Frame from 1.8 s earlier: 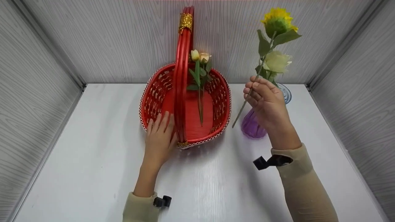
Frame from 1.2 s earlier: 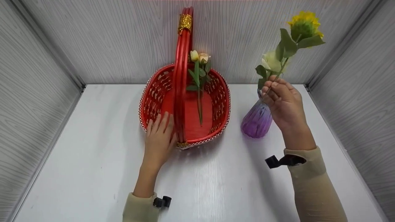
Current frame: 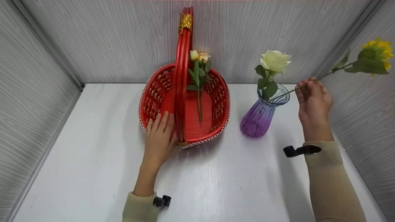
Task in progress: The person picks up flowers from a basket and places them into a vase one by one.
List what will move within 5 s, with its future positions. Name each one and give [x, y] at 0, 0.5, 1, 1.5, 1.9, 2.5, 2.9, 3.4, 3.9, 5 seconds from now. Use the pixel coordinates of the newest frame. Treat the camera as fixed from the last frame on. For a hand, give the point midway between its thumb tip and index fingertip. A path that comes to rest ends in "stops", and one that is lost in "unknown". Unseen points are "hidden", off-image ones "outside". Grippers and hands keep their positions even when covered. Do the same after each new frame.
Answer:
yellow sunflower with stem: [341, 68] [333, 53] [321, 55] [313, 61] [306, 66] [296, 76] stops
right hand: [304, 77] [295, 78] [288, 75] [286, 78] [283, 82] [277, 87] [256, 88] [225, 92] [215, 92] [206, 88]

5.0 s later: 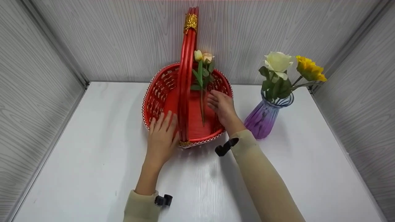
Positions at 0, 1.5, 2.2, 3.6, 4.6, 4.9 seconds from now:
right hand: [210, 88] [208, 95] [207, 96] [203, 93] [199, 96] [199, 95]

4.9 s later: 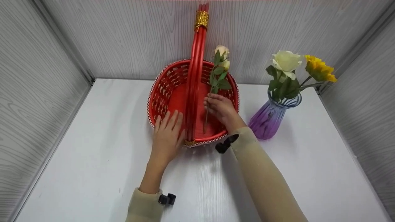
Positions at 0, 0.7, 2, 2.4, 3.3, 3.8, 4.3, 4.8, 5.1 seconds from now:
peach rose with stem: [215, 79] [217, 76] [227, 74] [231, 75] [260, 72] [284, 72] [310, 80] [329, 85] [345, 85]
right hand: [204, 94] [205, 91] [217, 97] [222, 98] [240, 97] [255, 97] [275, 94] [295, 91] [308, 88]

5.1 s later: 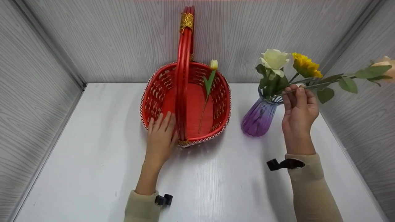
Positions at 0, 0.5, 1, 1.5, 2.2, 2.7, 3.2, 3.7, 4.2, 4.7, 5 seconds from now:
peach rose with stem: [330, 81] [339, 80] [324, 69] [306, 64] [307, 88] [302, 83] [275, 95] stops
right hand: [296, 84] [303, 83] [293, 80] [281, 80] [277, 94] [275, 87] [249, 108] [221, 104] [208, 92] [207, 90] [210, 90]

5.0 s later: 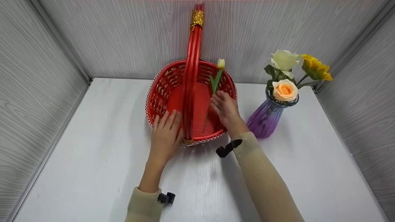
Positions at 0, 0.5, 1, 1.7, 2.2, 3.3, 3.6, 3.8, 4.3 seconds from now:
right hand: [216, 89] [215, 91] [215, 93] [212, 96] [211, 95] [210, 93] [208, 92] [209, 89] [210, 89]

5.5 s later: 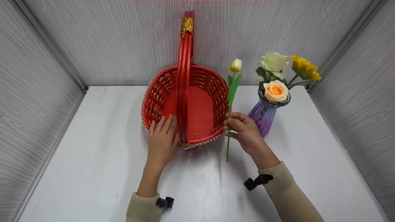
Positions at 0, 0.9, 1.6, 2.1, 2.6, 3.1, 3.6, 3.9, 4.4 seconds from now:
pale yellow tulip with stem: [231, 100] [258, 97] [286, 99] [301, 98] [313, 100] [325, 100] [344, 95] [344, 90] [330, 80]
right hand: [224, 115] [238, 113] [259, 109] [277, 106] [291, 104] [305, 98] [323, 92] [318, 90] [300, 86]

